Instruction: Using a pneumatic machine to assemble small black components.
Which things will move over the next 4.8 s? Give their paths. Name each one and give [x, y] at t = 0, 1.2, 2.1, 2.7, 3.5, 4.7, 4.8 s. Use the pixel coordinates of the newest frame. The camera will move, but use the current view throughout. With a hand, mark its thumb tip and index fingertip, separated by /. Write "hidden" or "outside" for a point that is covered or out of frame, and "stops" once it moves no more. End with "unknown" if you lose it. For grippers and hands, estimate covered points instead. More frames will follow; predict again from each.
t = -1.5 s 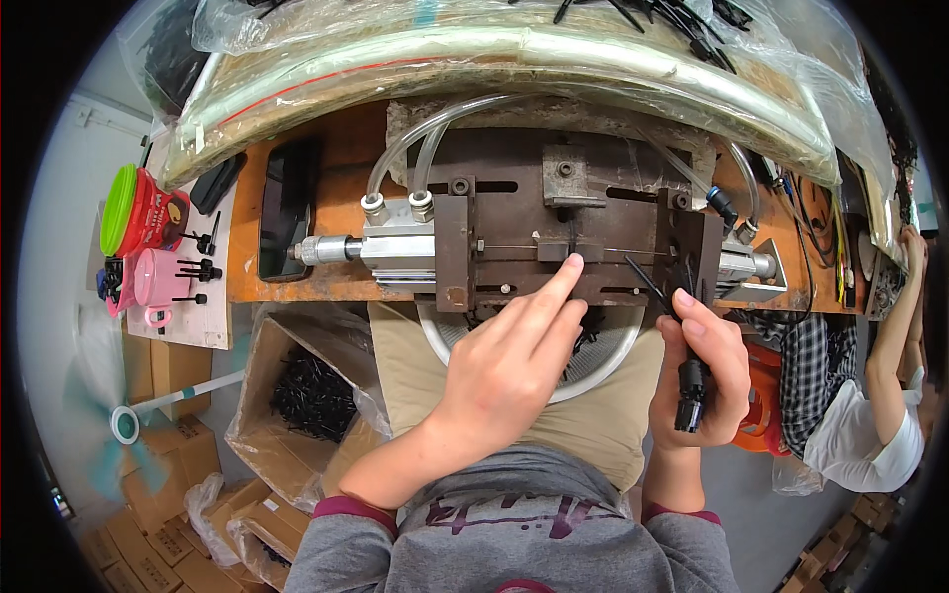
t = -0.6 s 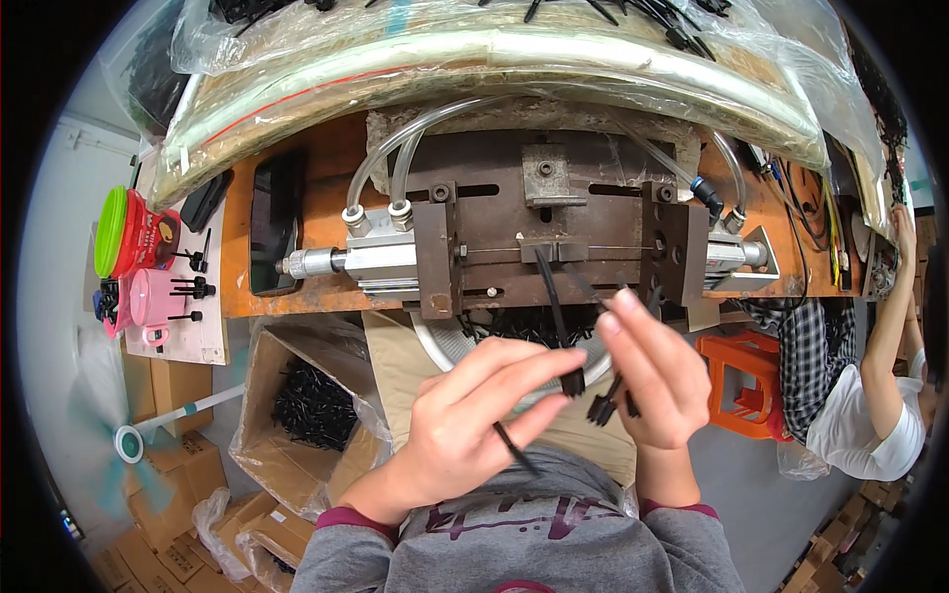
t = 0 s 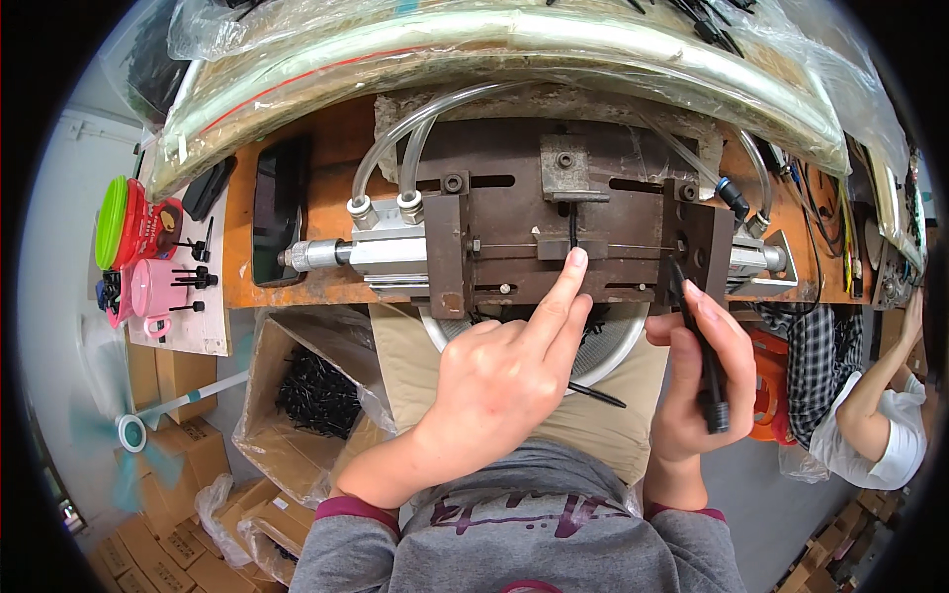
black plastic stem with knob: [590, 393] [583, 403] [496, 420] [473, 396] [576, 398] [475, 385] [476, 380]
black plastic stem with knob: hidden [572, 244] [590, 309] [493, 360] [585, 391] [486, 381] [485, 366]
bunch of black plastic stems: [706, 363] [702, 394] [688, 384] [636, 389] [674, 391] [575, 244] [575, 243]
left hand: [550, 333]/[569, 304] [557, 341]/[563, 314] [557, 394]/[572, 359] [553, 388]/[574, 382] [552, 344]/[562, 317] [551, 405]/[538, 351] [541, 394]/[535, 350]
right hand: [671, 331]/[694, 306] [683, 366]/[700, 350] [670, 331]/[681, 311] [613, 351]/[619, 307] [622, 371]/[667, 307] [589, 343]/[589, 320] [586, 339]/[587, 316]

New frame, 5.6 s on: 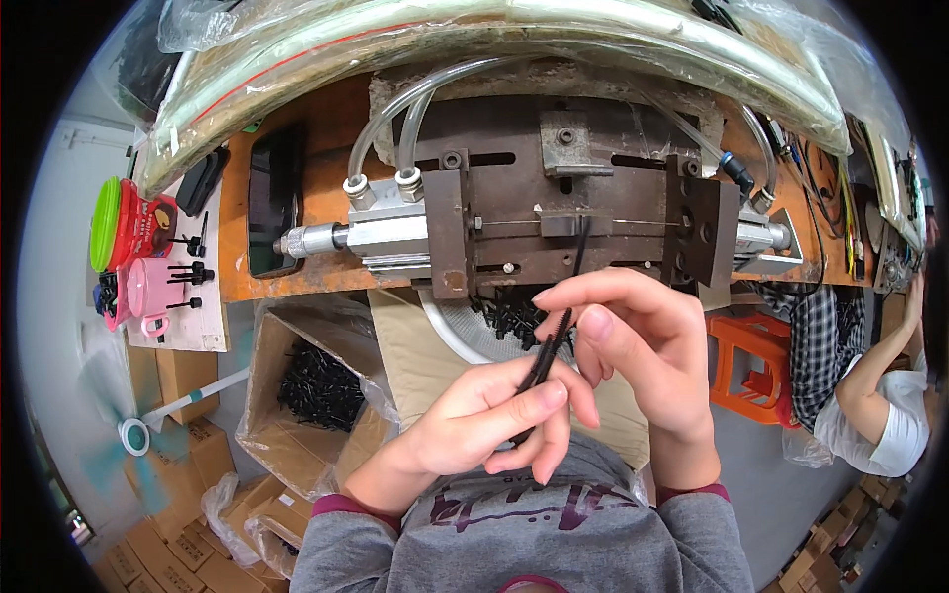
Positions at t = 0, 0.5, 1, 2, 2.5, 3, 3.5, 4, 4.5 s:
black plastic stem with knob: [543, 360] [570, 358] [589, 367] [688, 350] [662, 341] [640, 341] [573, 314] hidden hidden
black plastic stem with knob: [559, 338] [481, 400] [541, 439] [71, 263] [182, 330] [186, 346] [432, 445] [501, 483] [500, 484]
black plastic stem with knob: [187, 304] [187, 304] [187, 304] [187, 304] [187, 304] [164, 325] [490, 350] [584, 361] [585, 357]
left hand: [553, 375]/[584, 417] [547, 433]/[541, 347] [574, 434]/[575, 407] [84, 221]/[83, 217] [198, 303]/[181, 309] [184, 327]/[172, 318] [499, 421]/[495, 379] [538, 437]/[551, 413] [537, 437]/[550, 414]
right hand: [572, 322]/[555, 304] [611, 294]/[595, 286] [629, 294]/[608, 304] [710, 334]/[686, 334] [690, 323]/[660, 326] [663, 323]/[639, 324] [599, 292]/[568, 294] [619, 289]/[585, 313] [625, 304]/[586, 318]

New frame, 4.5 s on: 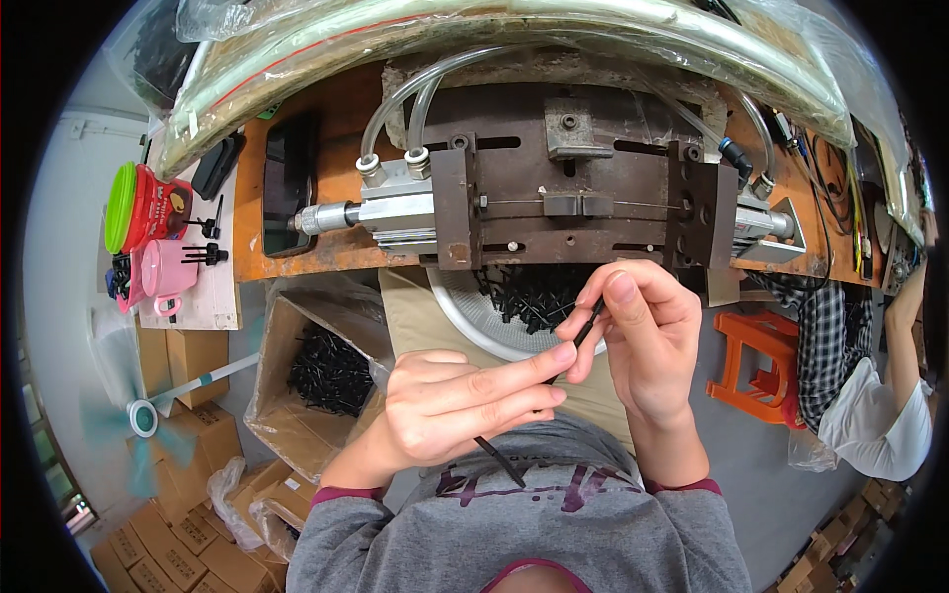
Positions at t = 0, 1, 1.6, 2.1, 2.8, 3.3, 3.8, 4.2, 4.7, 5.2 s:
black plastic stem with knob: [498, 460] [581, 362] [613, 319] [615, 322] [621, 345] [626, 355] [626, 358] [619, 362] [619, 352] [599, 365]
black plastic stem with knob: [583, 331] [581, 221] [579, 192] [579, 228] hidden hidden hidden hidden hidden hidden
left hand: [537, 414]/[550, 389] [570, 333]/[575, 302] [577, 290]/[577, 263] [570, 361]/[592, 311] [581, 431]/[598, 399] [571, 443]/[584, 415] [571, 445]/[587, 420] [568, 446]/[584, 418] [569, 443]/[577, 413] [565, 438]/[572, 404]
right hand: [623, 279]/[585, 293] [621, 300]/[614, 277] [651, 316]/[647, 274] [672, 299]/[668, 281] [658, 294]/[627, 294] [676, 297]/[637, 313] [672, 304]/[638, 309] [650, 326]/[625, 319] [632, 337]/[618, 318] [613, 350]/[631, 335]

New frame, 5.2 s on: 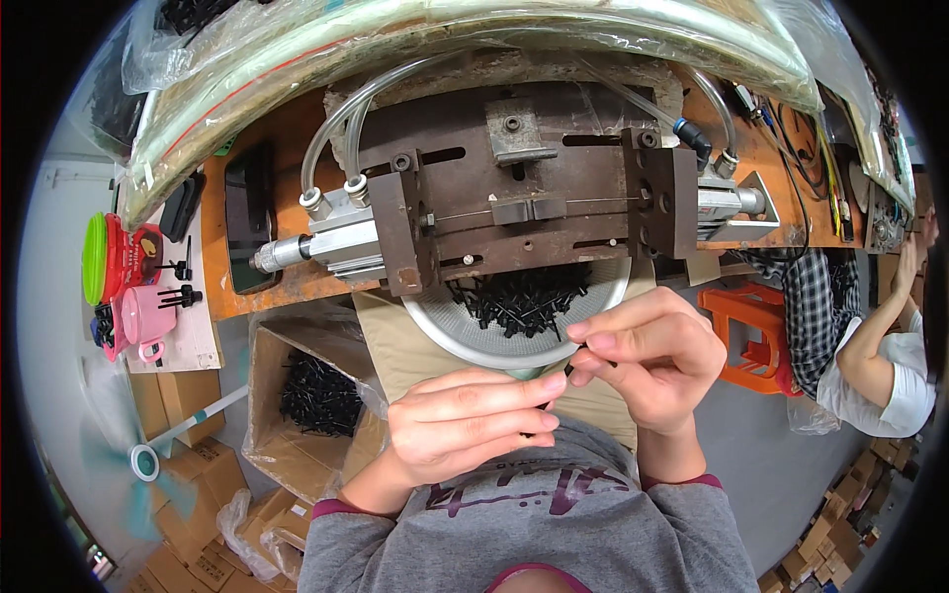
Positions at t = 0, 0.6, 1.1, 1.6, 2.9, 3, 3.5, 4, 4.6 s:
black plastic stem with knob: [568, 371] [576, 351] [557, 298] [531, 199] hidden hidden hidden hidden hidden
black plastic stem with knob: hidden hidden hidden hidden [501, 173] [473, 174] [526, 206] [534, 194] [534, 195]
left hand: [545, 444]/[545, 412] [547, 436]/[547, 405] [547, 392]/[543, 361] [539, 292]/[539, 267] [470, 279]/[470, 189] [477, 292]/[470, 216] [537, 316]/[539, 284] [540, 293]/[540, 267] [538, 297]/[540, 269]
right hand: [579, 355]/[595, 339] [586, 321]/[580, 304] [561, 335]/[561, 291] [604, 324]/[605, 304] [579, 168]/[540, 111] [572, 55]/[535, 0] outside outside outside

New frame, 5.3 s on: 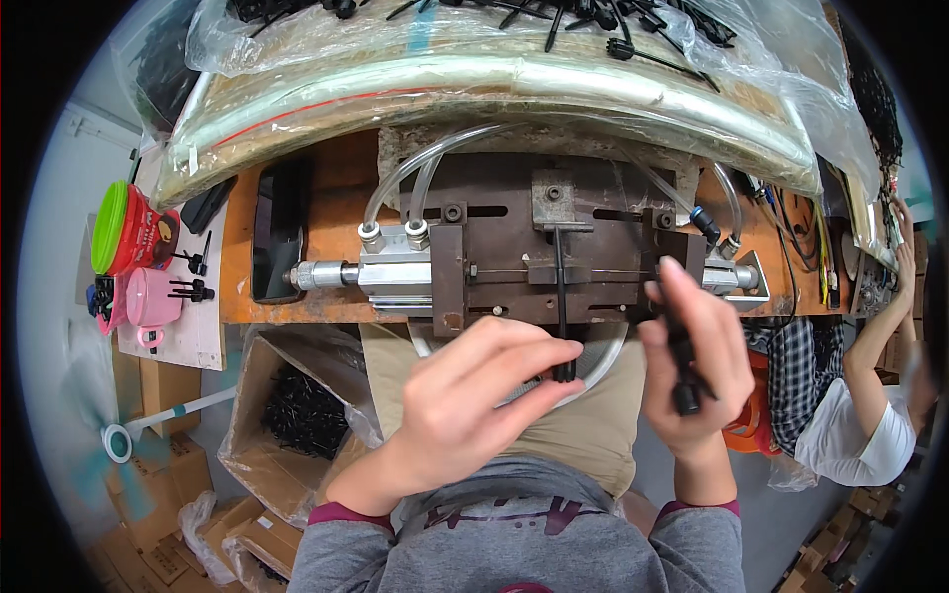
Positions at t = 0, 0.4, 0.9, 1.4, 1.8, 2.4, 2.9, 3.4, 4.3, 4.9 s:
bunch of black plastic stems: [681, 356] [690, 353] [652, 374] [650, 401] [666, 374] [658, 358] [700, 361] [590, 325] [564, 271] hidden
black plastic stem with knob: [562, 304] [562, 261] [561, 278] hidden hidden hidden hidden hidden hidden hidden
black plastic stem with knob: hidden hidden hidden [577, 300] [562, 264] [560, 288] hidden hidden hidden hidden
black plastic stem with knob: hidden hidden hidden hidden hidden [633, 350] [561, 268] [560, 314] [544, 386] [566, 407]
left hand: [563, 387]/[571, 347] [553, 353]/[561, 325] [586, 380]/[589, 334] [555, 391]/[574, 355] [547, 355]/[559, 326] [579, 434]/[606, 401] [552, 357]/[562, 326] [549, 391]/[553, 362] [507, 469]/[509, 432] [538, 467]/[545, 441]
right hand: [646, 321]/[668, 269] [652, 346]/[679, 292] [627, 356]/[655, 305] [607, 367]/[619, 322] [625, 370]/[632, 340] [611, 369]/[609, 338] [782, 381]/[662, 325] [581, 380]/[589, 353] [594, 342]/[568, 316] [601, 346]/[580, 346]

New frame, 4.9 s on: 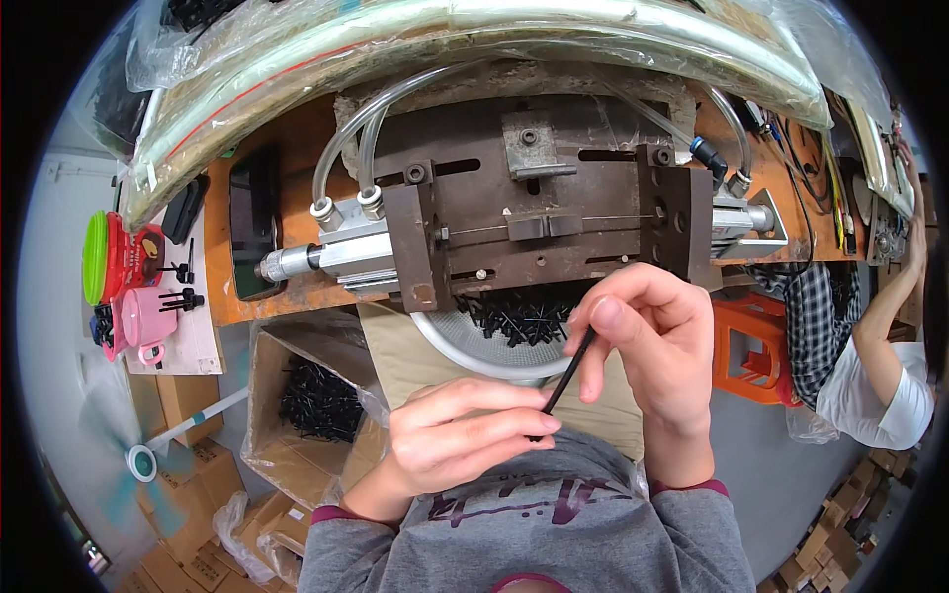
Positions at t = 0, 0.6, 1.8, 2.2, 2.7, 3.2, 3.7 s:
black plastic stem with knob: [565, 378] [580, 383] [574, 389] [576, 373] [573, 375] [581, 352] [548, 222]
left hand: [542, 444]/[545, 417] [544, 468]/[550, 436] [542, 471]/[539, 438] [539, 445]/[549, 419] [543, 447]/[548, 418] [550, 425]/[559, 394] [548, 318]/[553, 293]
right hand: [597, 306]/[574, 308] [630, 304]/[594, 317] [609, 337]/[580, 337] [598, 336]/[584, 312] [581, 353]/[584, 331] [587, 332]/[595, 307] [614, 358]/[636, 311]

